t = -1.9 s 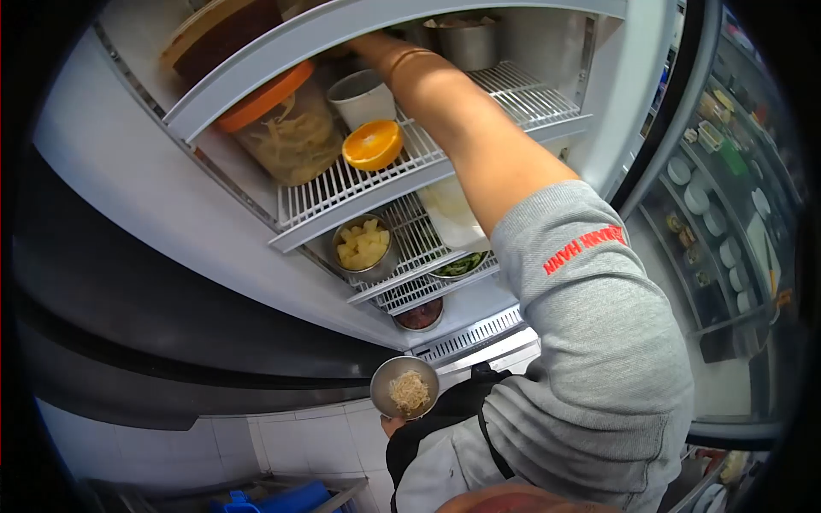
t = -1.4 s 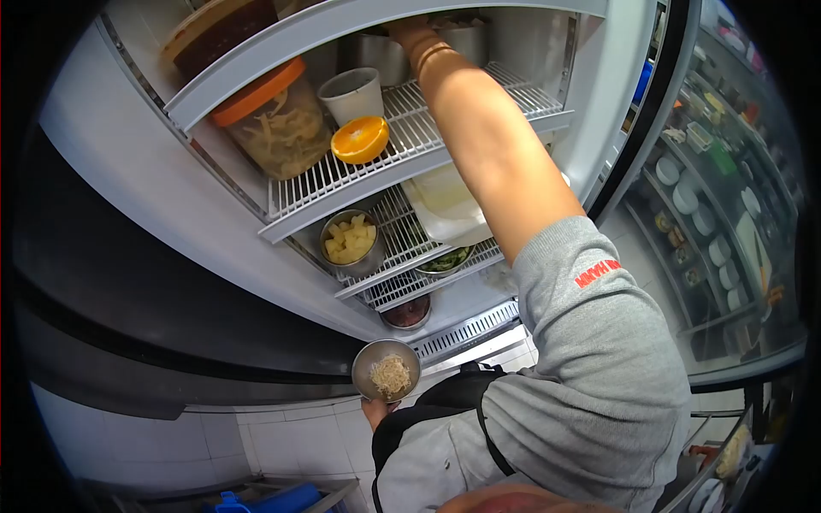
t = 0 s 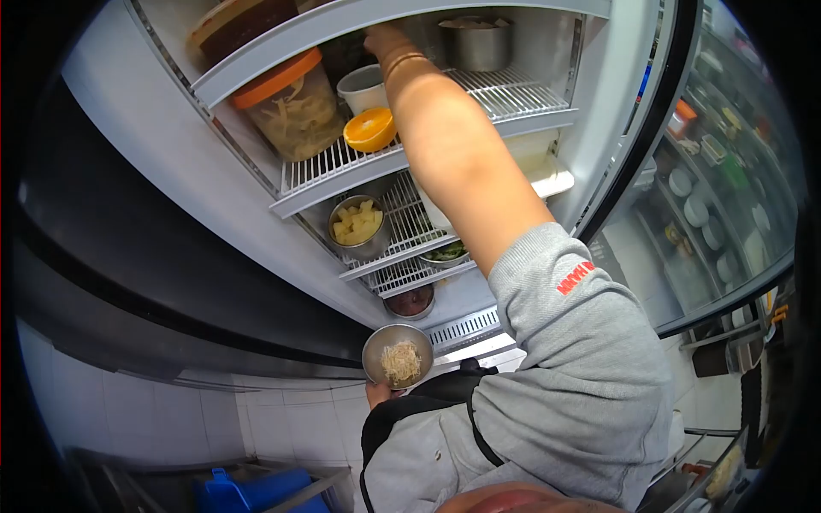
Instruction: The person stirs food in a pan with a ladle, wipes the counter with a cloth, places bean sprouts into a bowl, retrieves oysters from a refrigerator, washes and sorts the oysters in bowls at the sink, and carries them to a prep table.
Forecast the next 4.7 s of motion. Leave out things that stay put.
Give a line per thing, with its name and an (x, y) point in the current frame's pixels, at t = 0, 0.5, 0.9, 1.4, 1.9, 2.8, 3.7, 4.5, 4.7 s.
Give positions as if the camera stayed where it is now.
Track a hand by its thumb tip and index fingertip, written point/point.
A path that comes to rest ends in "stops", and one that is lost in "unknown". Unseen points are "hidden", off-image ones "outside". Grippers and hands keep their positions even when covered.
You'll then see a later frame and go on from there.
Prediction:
steel bowl of bean sprouts: (398, 357) (403, 356) (398, 358) (395, 354) (398, 356) (439, 392) hidden hidden hidden
clear plastic oyster bag: hidden (428, 56) (494, 73) (531, 74) (531, 74) (584, 377) outside (671, 481) (682, 469)
glass refrigerator door: (706, 186) (706, 186) (706, 186) (706, 186) (706, 186) (706, 186) (706, 186) (712, 155) (713, 187)
left hand: (386, 378)/(378, 373) (390, 377)/(383, 371) (383, 373)/(377, 370) (383, 371)/(376, 370) (388, 373)/(380, 368) (415, 399)/(422, 383) unknown
right hand: (379, 1)/(380, 3) (457, 6)/(456, 8) (497, 54)/(521, 54) (355, 36)/(365, 27) (433, 50)/(432, 18) (582, 426)/(603, 384) outside (675, 489)/(675, 481) (688, 477)/(687, 468)

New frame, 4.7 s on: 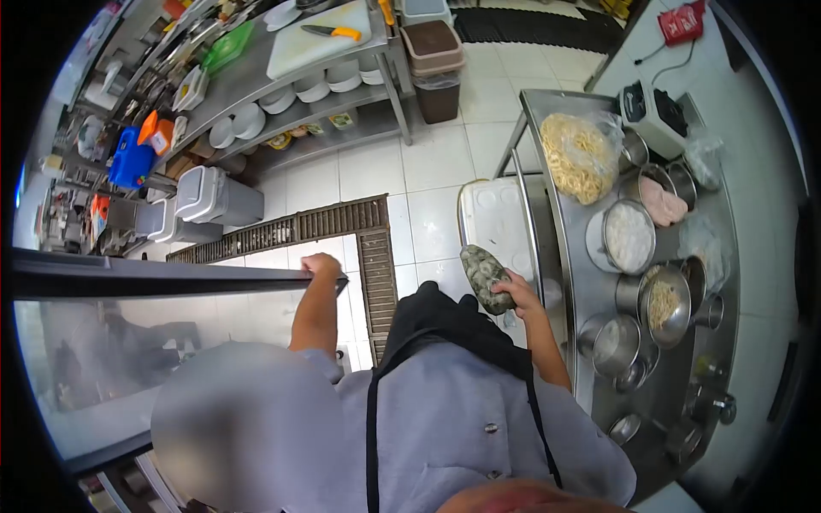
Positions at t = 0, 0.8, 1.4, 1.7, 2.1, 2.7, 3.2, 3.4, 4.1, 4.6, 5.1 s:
clear plastic oyster bag: (488, 278) (436, 136) (406, 109) (406, 106) (403, 107) (403, 133) (423, 267) (432, 350) (495, 474) (563, 496) (586, 484)
glass refrigerator door: (128, 346) hidden hidden hidden hidden hidden (247, 483) (247, 483) (247, 483) hidden hidden
steel colander bowl: hidden outside outside outside outside outside (466, 180) (556, 314) (670, 392) stops
left hand: (335, 269)/(325, 270) (295, 36)/(293, 38) (304, 11)/(300, 14) (300, 12)/(297, 14) outside outside (441, 144)/(453, 144) (557, 266)/(558, 258) (689, 386)/(695, 394) (679, 379)/(684, 378) (676, 379)/(682, 378)
right hand: (494, 289)/(490, 271) (436, 134)/(439, 132) (401, 108)/(409, 113) (401, 104)/(413, 107) (398, 104)/(412, 107) (397, 133)/(406, 135) (414, 270)/(429, 267) (424, 358)/(438, 357) (501, 489)/(504, 483) outside/(572, 500) (587, 501)/(593, 488)

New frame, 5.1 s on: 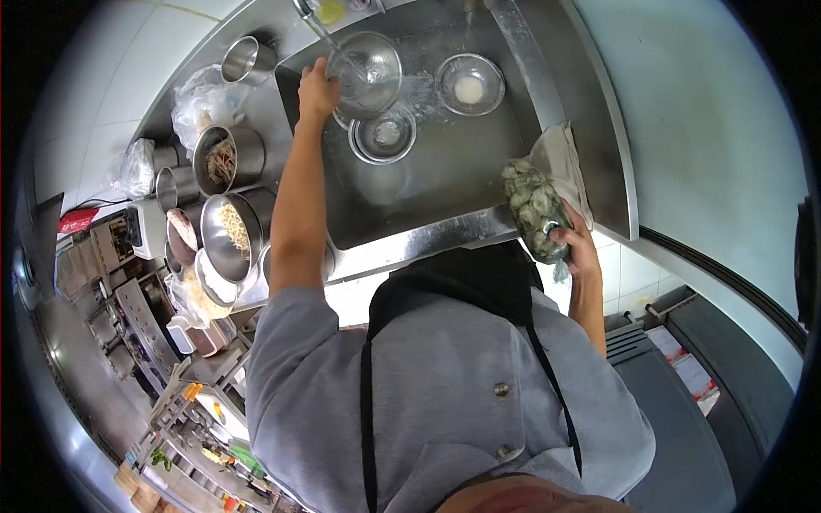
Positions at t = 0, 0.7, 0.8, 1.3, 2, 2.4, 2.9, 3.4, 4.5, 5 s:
clear plastic oyster bag: (536, 210) (493, 194) (483, 192) (435, 167) (245, 139) (256, 146) (252, 144) (246, 145) (246, 137) (243, 138)
steel colander bowl: (363, 76) (272, 134) (265, 128) (244, 132) stops
left hand: (335, 80)/(332, 67) (255, 171)/(247, 167) (252, 169)/(245, 165) (299, 159)/(288, 155) (234, 135)/(220, 137) (245, 134)/(246, 135) (235, 133)/(227, 138) (230, 132)/(219, 133) (225, 137)/(223, 129) (224, 139)/(223, 132)
right hand: (555, 236)/(548, 195) (514, 214)/(503, 179) (507, 213)/(493, 177) (449, 190)/(445, 148) (242, 160)/(236, 115) (245, 158)/(239, 138) (239, 156)/(235, 136) (244, 156)/(242, 140) (261, 153)/(244, 150) (244, 144)/(238, 146)

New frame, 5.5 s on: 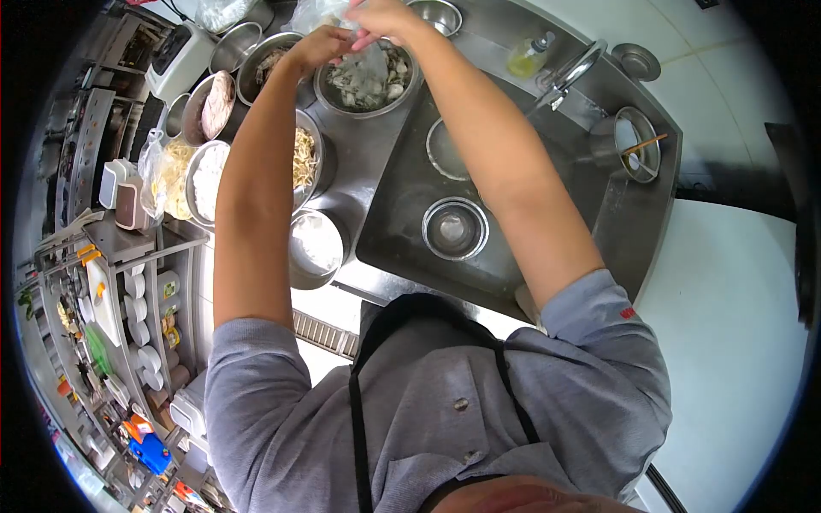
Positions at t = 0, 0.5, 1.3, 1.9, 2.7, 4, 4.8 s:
clear plastic oyster bag: (362, 64) (371, 31) (388, 37) (436, 26) (436, 26) hidden hidden
steel colander bowl: (367, 77) (367, 77) (367, 77) (368, 76) (519, 168) (511, 176) (503, 121)
pile of shucked oysters: (366, 82) (366, 82) (366, 82) (369, 79) (502, 179) (508, 182) (498, 126)
left hand: (358, 47)/(362, 45) (356, 18)/(361, 23) (380, 32)/(383, 17) (365, 107)/(356, 100) (485, 178)/(487, 171) (476, 194)/(479, 183) (476, 141)/(480, 132)
right hand: (350, 18)/(347, 16) (389, 88)/(393, 83) (387, 36)/(383, 19) (483, 97)/(480, 89) (485, 167)/(490, 139) (539, 158)/(536, 152) (501, 115)/(504, 96)

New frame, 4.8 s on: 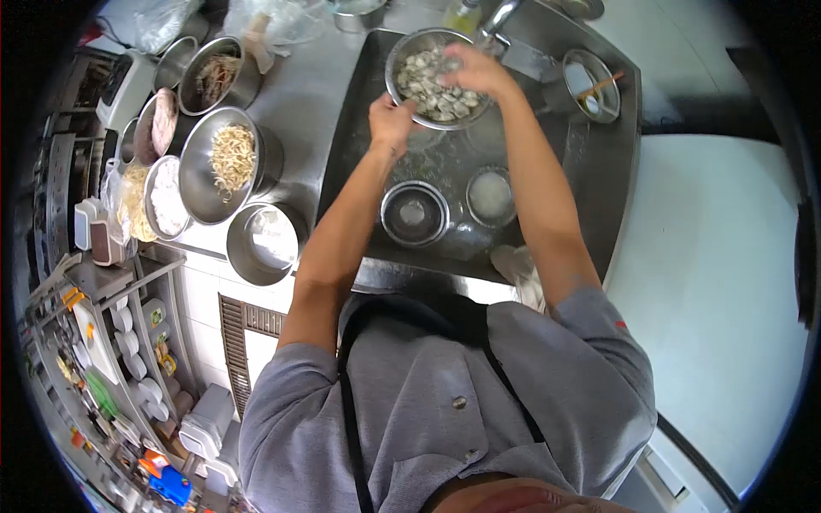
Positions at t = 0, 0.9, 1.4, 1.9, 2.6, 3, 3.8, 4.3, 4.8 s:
steel colander bowl: (439, 78) (455, 104) (472, 114) (473, 130) (439, 101) (450, 101) (443, 107) (442, 115) (447, 109)
pile of shucked oysters: (435, 85) (450, 113) (451, 110) (451, 141) (434, 111) (446, 109) (440, 113) (430, 122) (441, 116)
left hand: (415, 103)/(418, 95) (432, 129)/(434, 121) (445, 139)/(447, 132) (443, 154)/(445, 146) (416, 132)/(418, 122) (422, 131)/(424, 122) (422, 136)/(423, 128) (422, 146)/(423, 138) (422, 138)/(424, 130)
right hand: (438, 74)/(438, 56) (450, 104)/(444, 87) (457, 114)/(462, 92) (445, 132)/(443, 106) (436, 97)/(434, 77) (478, 71)/(470, 64) (457, 100)/(445, 79) (434, 114)/(431, 96) (470, 99)/(462, 84)

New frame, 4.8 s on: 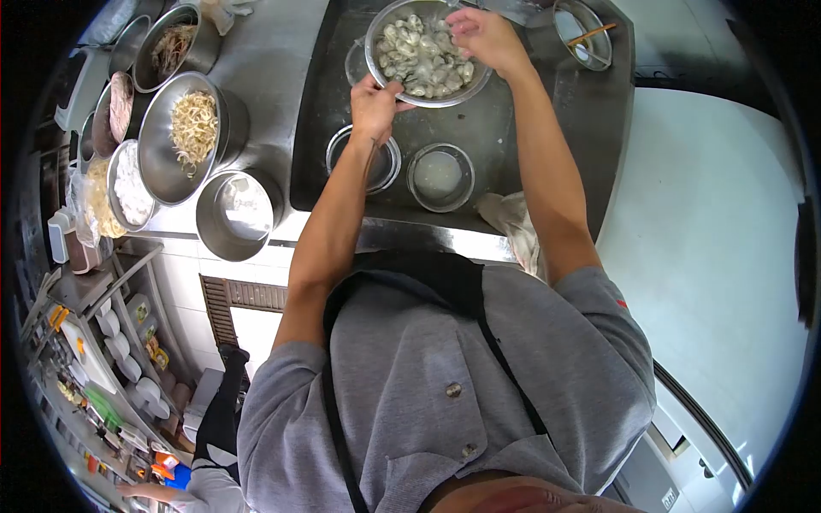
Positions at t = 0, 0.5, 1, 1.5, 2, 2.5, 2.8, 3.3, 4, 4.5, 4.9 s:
steel colander bowl: (428, 51) (437, 41) (429, 21) (432, 21) (445, 31) (441, 39) (438, 55) (457, 44) (404, 167) hidden hidden
pile of shucked oysters: (423, 58) (430, 49) (429, 30) (414, 22) (429, 33) (435, 45) (422, 58) (453, 54) (403, 178) hidden hidden
left hand: (402, 82)/(404, 74) (404, 75)/(402, 71) (403, 44)/(404, 32) (408, 48)/(406, 36) (421, 55)/(418, 43) (416, 65)/(416, 48) (420, 76)/(416, 69) (422, 73)/(423, 61) (380, 189)/(373, 172) (251, 368)/(250, 353) (281, 380)/(285, 375)
right hand: (455, 40)/(445, 25) outside (437, 5)/outside (431, 29)/(419, 2) (431, 29)/(413, 11) (451, 32)/(434, 8) (423, 47)/(410, 30) (474, 15)/outside (465, 147)/(474, 111) (306, 255)/(311, 227) (264, 292)/(266, 267)

